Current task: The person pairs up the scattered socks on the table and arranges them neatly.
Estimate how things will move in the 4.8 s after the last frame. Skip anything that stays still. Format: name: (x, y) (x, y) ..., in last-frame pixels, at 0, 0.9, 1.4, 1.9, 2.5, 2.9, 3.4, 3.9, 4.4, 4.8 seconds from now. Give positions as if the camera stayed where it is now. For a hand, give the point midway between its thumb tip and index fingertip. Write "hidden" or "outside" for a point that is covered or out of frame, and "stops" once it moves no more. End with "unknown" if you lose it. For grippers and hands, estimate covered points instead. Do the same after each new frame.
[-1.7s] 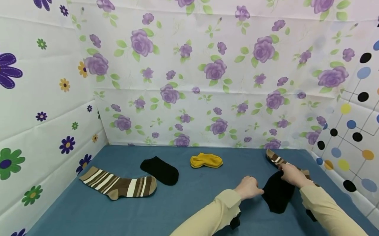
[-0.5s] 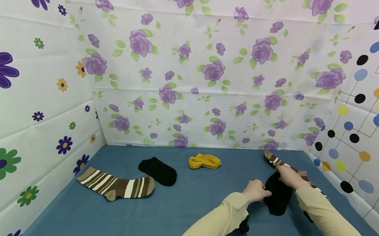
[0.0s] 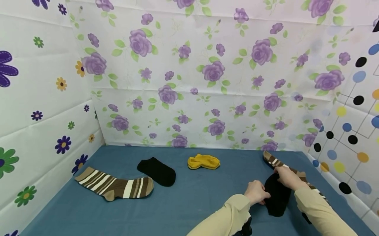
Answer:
black ankle sock: (277, 195) (276, 194) (271, 192) (266, 190) (259, 187) (253, 186) (246, 185) (236, 184) (227, 184) (221, 185)
left hand: (260, 192) (261, 190) (256, 187) (252, 184) (243, 182) (238, 179) (230, 176) (221, 173) (214, 171) (208, 172)
right hand: (271, 175) (273, 175) (269, 172) (265, 172) (260, 171) (256, 171) (252, 170) (245, 172) (239, 173) (235, 174)

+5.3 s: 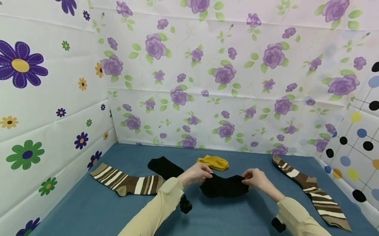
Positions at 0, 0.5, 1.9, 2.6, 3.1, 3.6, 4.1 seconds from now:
black ankle sock: (224, 187) (219, 189) (209, 192) stops
left hand: (209, 173) (204, 176) (196, 173) (183, 162) (175, 162) (162, 160) (154, 160)
right hand: (239, 179) (234, 183) (232, 185) (222, 175) (210, 170) (203, 168) (194, 164)

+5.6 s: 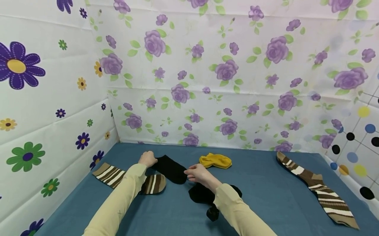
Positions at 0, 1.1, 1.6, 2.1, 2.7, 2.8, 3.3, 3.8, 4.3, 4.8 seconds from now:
black ankle sock: (169, 169) (170, 170) (170, 169) (173, 169) (175, 169) (175, 169) (179, 168) (185, 166) (190, 166) (195, 169)
left hand: (153, 159) (155, 157) (154, 157) (157, 157) (158, 156) (158, 156) (162, 153) (167, 152) (171, 153) (177, 157)
right hand: (185, 168) (183, 171) (182, 170) (186, 168) (190, 166) (190, 166) (194, 165) (200, 162) (205, 161) (209, 163)

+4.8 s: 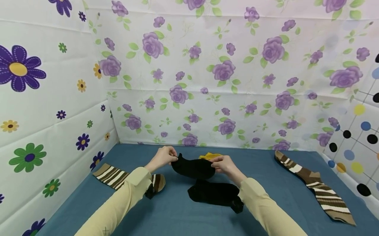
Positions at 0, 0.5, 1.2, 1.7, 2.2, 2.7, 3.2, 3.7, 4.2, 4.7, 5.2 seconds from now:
black ankle sock: (193, 168) (199, 171) (205, 173) (209, 175) (213, 180) (214, 185) (214, 188) (214, 191) stops
left hand: (176, 157) (181, 160) (185, 163) (189, 165) (191, 171) (192, 176) (191, 180) (190, 183) (188, 180) (198, 177) (203, 189)
right hand: (208, 162) (214, 164) (220, 165) (225, 168) (229, 171) (230, 176) (232, 180) (232, 183) (232, 182) (222, 178) (219, 191)

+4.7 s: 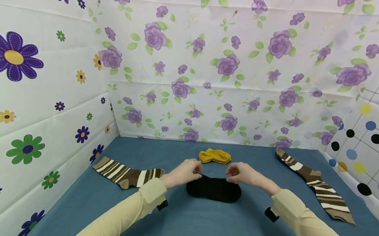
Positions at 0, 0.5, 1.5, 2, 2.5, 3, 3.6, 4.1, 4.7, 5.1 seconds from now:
black ankle sock: (214, 188) (214, 188) (214, 187) (213, 185) (214, 180) (215, 176) (216, 170) (214, 170) stops
left hand: (199, 174) (203, 186) (199, 191) (200, 187) (201, 183) (202, 178) (201, 174) (202, 174) (187, 161) (177, 160)
right hand: (223, 175) (220, 188) (222, 196) (223, 193) (223, 186) (222, 181) (222, 177) (221, 178) (211, 167) (208, 167)

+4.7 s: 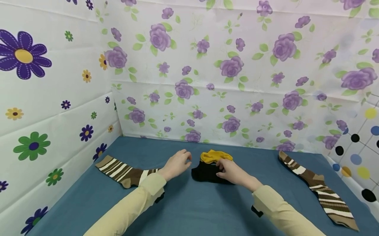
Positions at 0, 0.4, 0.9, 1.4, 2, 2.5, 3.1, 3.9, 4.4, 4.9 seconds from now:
brown and white striped sock: (131, 176) (131, 176) (131, 176) (131, 176) (131, 176) (131, 176) (132, 175) (135, 175) (137, 176) (143, 176)
left hand: (189, 161) (179, 160) (163, 158) (145, 157) (121, 157) (109, 158) (106, 160) (104, 161) (107, 159) (111, 156)
right hand: (213, 168) (210, 168) (202, 167) (192, 167) (185, 168) (175, 170) (167, 170) (165, 173) (168, 173) (174, 170)

